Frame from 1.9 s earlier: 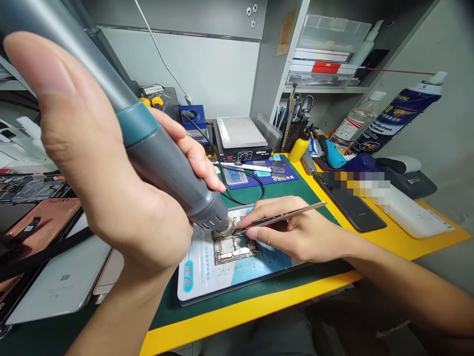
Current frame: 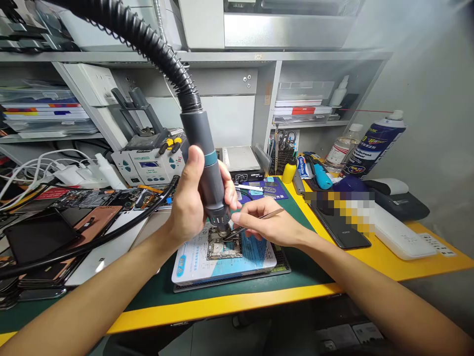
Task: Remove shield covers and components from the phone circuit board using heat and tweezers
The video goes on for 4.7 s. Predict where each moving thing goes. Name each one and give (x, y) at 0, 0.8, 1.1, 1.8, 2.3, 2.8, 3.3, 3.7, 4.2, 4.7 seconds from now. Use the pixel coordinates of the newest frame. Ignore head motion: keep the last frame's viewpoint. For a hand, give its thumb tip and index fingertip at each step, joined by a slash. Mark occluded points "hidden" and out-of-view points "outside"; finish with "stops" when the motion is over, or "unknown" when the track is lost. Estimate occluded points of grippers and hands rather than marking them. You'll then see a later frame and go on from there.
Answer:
gray hot air gun with teal band: (209, 159) (183, 159) (180, 159) (181, 156) (176, 153) (170, 154) (163, 152) (173, 154) (172, 154) (176, 156)
metal tweezers: (256, 222) (249, 214) (246, 216) (236, 215) stops
left hand: (195, 132)/(229, 178) (158, 145)/(209, 185) (146, 142)/(205, 183) (167, 147)/(201, 181) (159, 143)/(198, 181) (157, 144)/(194, 180) (148, 140)/(190, 182) (161, 141)/(198, 182) (159, 142)/(197, 183) (165, 145)/(198, 188)
right hand: (223, 220)/(245, 232) (240, 186)/(266, 214) (233, 191)/(262, 216) (229, 198)/(245, 209) (219, 220)/(230, 226) (218, 219)/(232, 226) (216, 218)/(232, 225) stops

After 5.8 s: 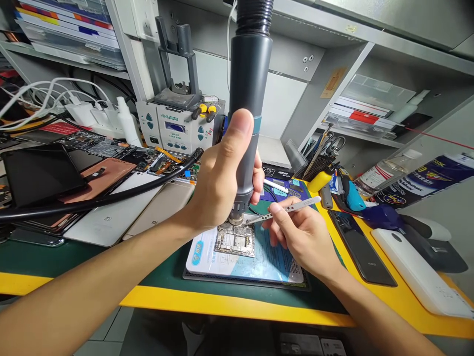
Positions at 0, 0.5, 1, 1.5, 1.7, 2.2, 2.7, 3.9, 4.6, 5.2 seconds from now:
metal tweezers: (284, 211) (286, 211) (285, 215) (286, 217) (286, 216) (287, 217) (289, 218) (290, 218) (295, 216) (298, 221)
left hand: (249, 104)/(258, 171) (250, 108)/(260, 170) (248, 105)/(259, 169) (251, 105)/(260, 167) (250, 108)/(260, 170) (248, 110)/(259, 174) (245, 113)/(258, 172) (246, 104)/(260, 175) (250, 106)/(265, 171) (246, 104)/(263, 171)
right hand: (268, 200)/(272, 217) (268, 200)/(275, 216) (266, 207)/(271, 219) (265, 210)/(269, 222) (267, 211)/(270, 223) (267, 211)/(270, 225) (269, 211)/(269, 227) (268, 215)/(267, 242) (280, 210)/(279, 237) (279, 213)/(281, 230)

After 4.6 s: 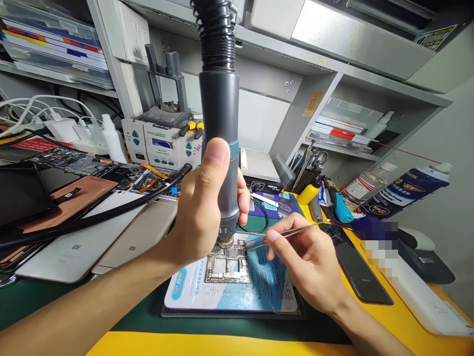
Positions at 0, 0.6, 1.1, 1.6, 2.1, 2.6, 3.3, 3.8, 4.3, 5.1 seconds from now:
metal tweezers: (283, 235) (286, 241) (287, 243) (293, 238) (281, 235) (282, 236) (279, 236) (275, 231) stops
right hand: (267, 229)/(268, 259) (267, 233)/(269, 251) (267, 236)/(271, 255) (266, 230)/(269, 255) (249, 230)/(251, 258) (250, 233)/(251, 261) (249, 232)/(253, 261) (248, 225)/(253, 262) (246, 224)/(252, 256) (246, 233)/(247, 248)

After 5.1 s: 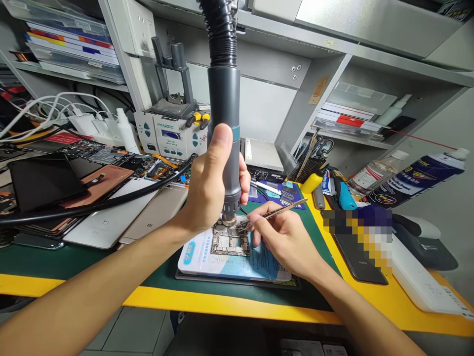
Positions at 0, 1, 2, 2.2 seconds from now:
right hand: (247, 214)/(248, 227) (246, 213)/(250, 226) (241, 212)/(252, 218) (240, 211)/(251, 217)

